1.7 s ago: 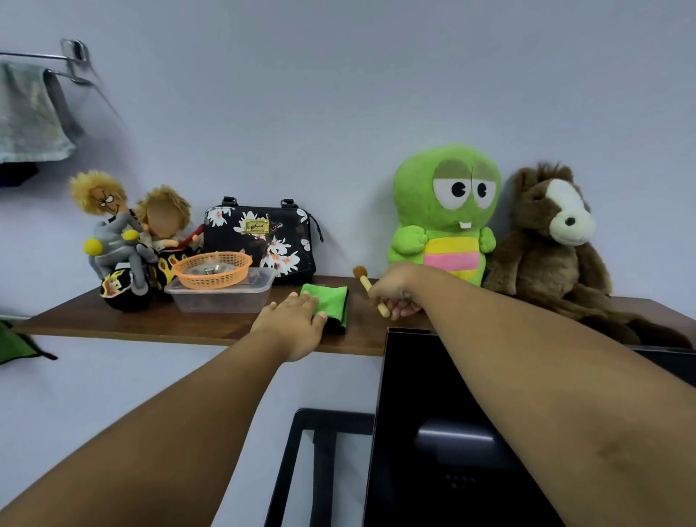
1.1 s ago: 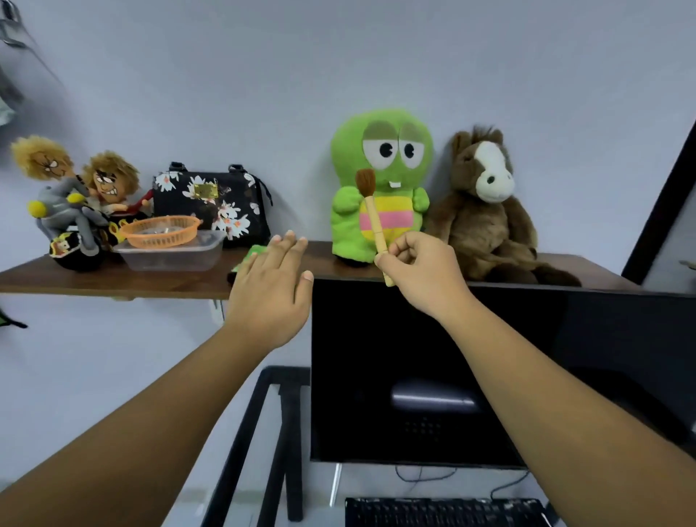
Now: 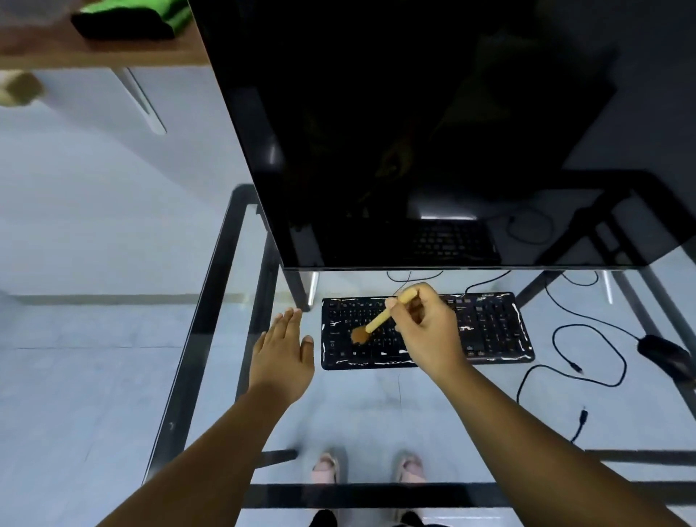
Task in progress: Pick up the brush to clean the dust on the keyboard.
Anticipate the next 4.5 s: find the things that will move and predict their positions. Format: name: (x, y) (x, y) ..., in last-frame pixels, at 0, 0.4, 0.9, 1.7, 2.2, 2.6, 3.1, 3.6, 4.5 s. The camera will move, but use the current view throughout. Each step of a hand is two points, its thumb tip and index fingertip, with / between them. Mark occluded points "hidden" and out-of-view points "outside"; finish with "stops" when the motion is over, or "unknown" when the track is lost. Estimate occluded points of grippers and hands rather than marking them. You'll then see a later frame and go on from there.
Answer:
wooden-handled brush: (384, 316) (367, 307) (339, 313) (369, 315) (402, 311) (401, 317) (434, 311) (455, 320) (497, 318)
left hand: (305, 333)/(296, 305) (308, 346)/(298, 317) (306, 351)/(299, 319) (308, 347)/(298, 320) (341, 338)/(340, 307) (356, 339)/(353, 310) (375, 336)/(362, 308) (403, 339)/(392, 306) (430, 346)/(416, 312)
right hand: (391, 300)/(399, 308) (370, 309)/(373, 307) (343, 313)/(345, 313) (375, 316)/(375, 314) (403, 312)/(400, 309) (404, 317)/(401, 314) (432, 316)/(430, 310) (456, 326)/(456, 321) (497, 321)/(494, 314)

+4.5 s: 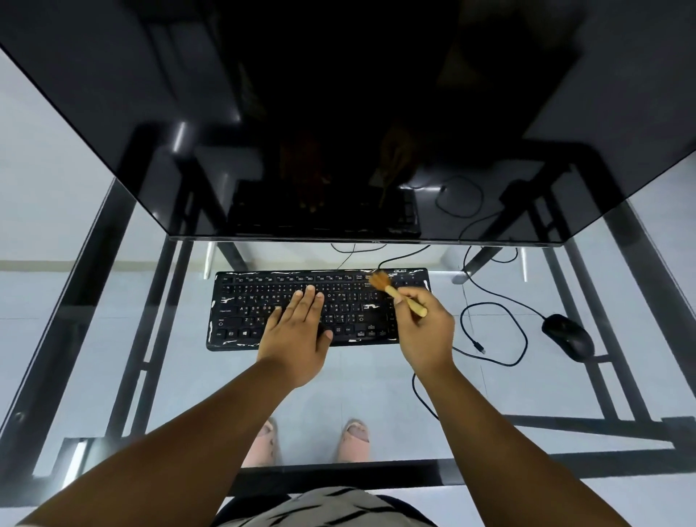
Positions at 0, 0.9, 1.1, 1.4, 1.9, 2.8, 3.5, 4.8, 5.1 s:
wooden-handled brush: (398, 296) (419, 305) (427, 299) (426, 297) (266, 289) (244, 313) (252, 331) (274, 311) (285, 316)
left hand: (327, 325)/(318, 288) (337, 323)/(322, 290) (336, 322)/(322, 288) (318, 321)/(305, 286) (245, 331)/(203, 281) (224, 368)/(197, 303) (219, 368)/(194, 305) (243, 358)/(236, 309) (243, 358)/(238, 311)
right hand: (398, 299)/(395, 292) (424, 307)/(420, 302) (431, 304)/(427, 296) (427, 301)/(426, 294) (270, 292)/(268, 291) (250, 315)/(249, 316) (259, 333)/(258, 336) (275, 317)/(276, 316) (285, 320)/(287, 319)

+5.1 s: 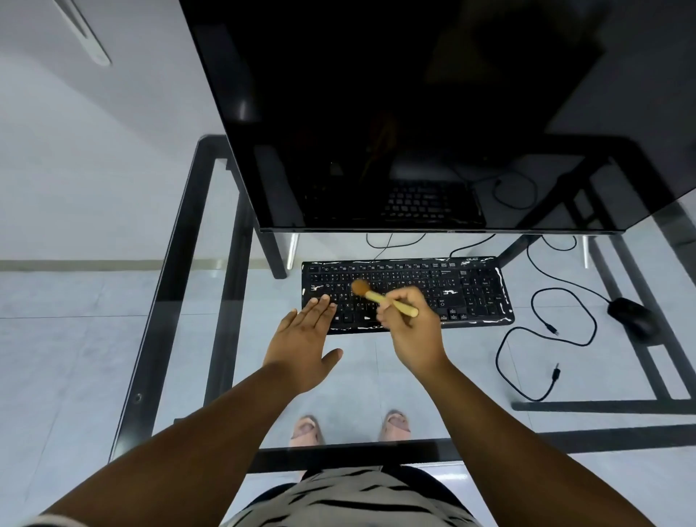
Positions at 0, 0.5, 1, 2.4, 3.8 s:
wooden-handled brush: (384, 300) (420, 303) (421, 302) (440, 306) (488, 320)
left hand: (341, 341)/(331, 297) (352, 336)/(337, 292) (361, 335)/(341, 290) (391, 335)/(370, 289) (406, 339)/(382, 293)
right hand: (385, 304)/(387, 303) (418, 306)/(421, 307) (422, 306)/(425, 308) (443, 311)/(441, 302) (492, 324)/(489, 320)

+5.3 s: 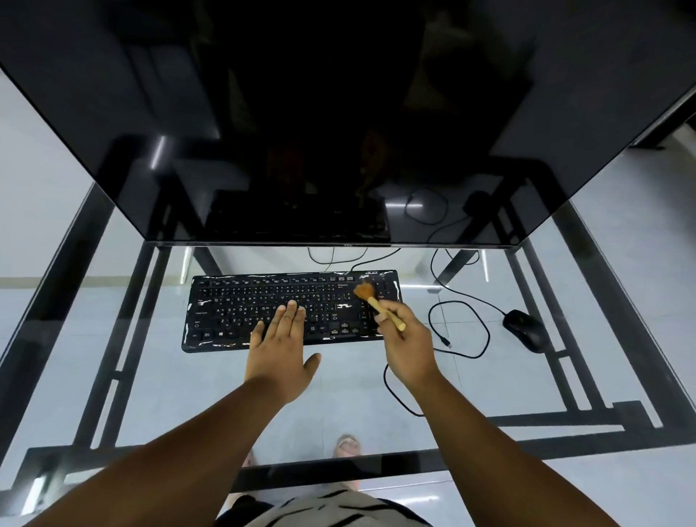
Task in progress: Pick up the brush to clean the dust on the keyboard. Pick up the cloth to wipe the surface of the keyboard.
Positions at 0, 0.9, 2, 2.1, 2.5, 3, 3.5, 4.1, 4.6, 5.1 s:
wooden-handled brush: (380, 308) (383, 333) (407, 315) (408, 308) (414, 290) (347, 308) (253, 380) (257, 387) stops
left hand: (319, 346)/(298, 301) (327, 343)/(306, 299) (327, 344)/(307, 299) (326, 344)/(307, 299) (326, 344)/(307, 298) (272, 338)/(262, 305) (181, 340)/(168, 309) (129, 289)/(116, 251) outside outside
right hand: (384, 314)/(379, 304) (390, 336)/(383, 329) (410, 320)/(405, 312) (411, 314)/(406, 306) (412, 296)/(406, 285) (366, 325)/(367, 310) (274, 383)/(261, 373) (219, 310)/(223, 283) outside outside

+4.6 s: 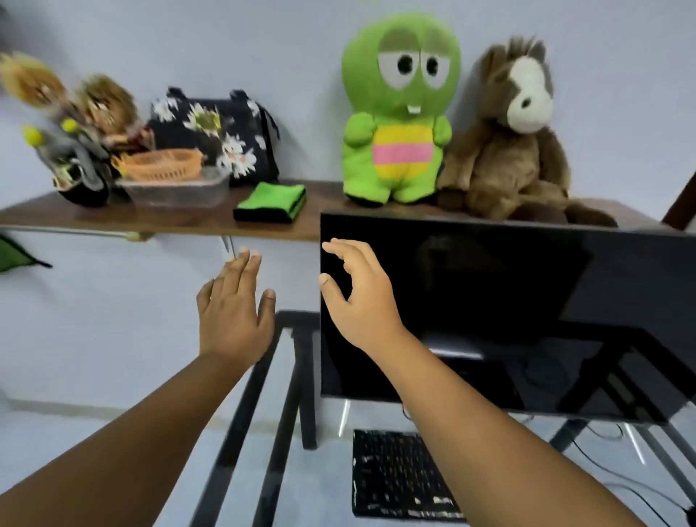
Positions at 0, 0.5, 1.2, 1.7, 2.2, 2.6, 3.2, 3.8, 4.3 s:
green cloth with black backing: (271, 202) (271, 202) (268, 195) (301, 124) (438, 211) (440, 360) (402, 445) (407, 436) (389, 432)
left hand: (268, 290)/(256, 256) (201, 199)/(188, 168) (211, 203)/(200, 173) (257, 174)/(247, 136) (371, 251)/(360, 204) (389, 360)/(377, 318) (350, 443)/(336, 412) (341, 461)/(334, 429) (337, 473)/(334, 433)
right hand: (327, 275)/(326, 246) (247, 173)/(261, 149) (269, 196)/(280, 188) (311, 133)/(301, 96) (453, 241)/(457, 183) (460, 386)/(451, 339) (417, 468)/(404, 434) (415, 448)/(407, 422) (402, 442)/(388, 421)

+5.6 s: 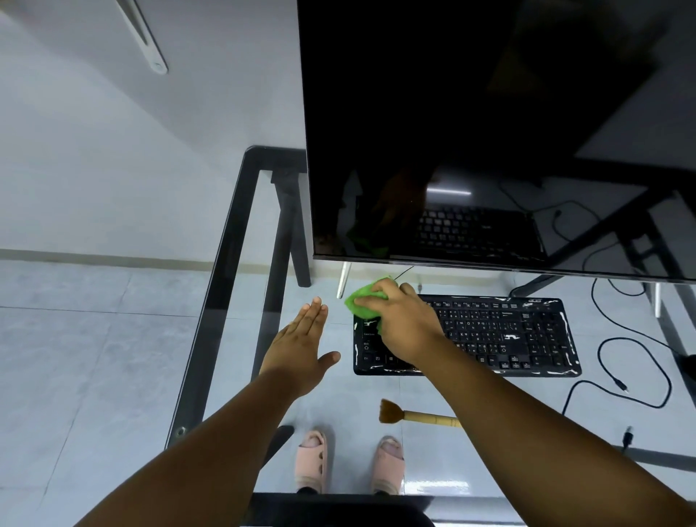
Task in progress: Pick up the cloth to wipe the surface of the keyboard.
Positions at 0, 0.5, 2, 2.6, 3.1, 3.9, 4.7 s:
green cloth with black backing: (368, 302) (367, 330) (371, 333) (366, 352) (389, 354) (440, 361) (445, 360)
left hand: (337, 347)/(322, 300) (335, 347)/(322, 302) (331, 351)/(322, 309) (331, 351)/(321, 310) (340, 343)/(322, 309) (353, 352)/(348, 315) (351, 356)/(349, 319)
right hand: (389, 321)/(355, 298) (392, 345)/(356, 339) (396, 350)/(356, 338) (391, 367)/(349, 357) (413, 367)/(376, 368) (463, 371)/(426, 374) (468, 369)/(434, 370)

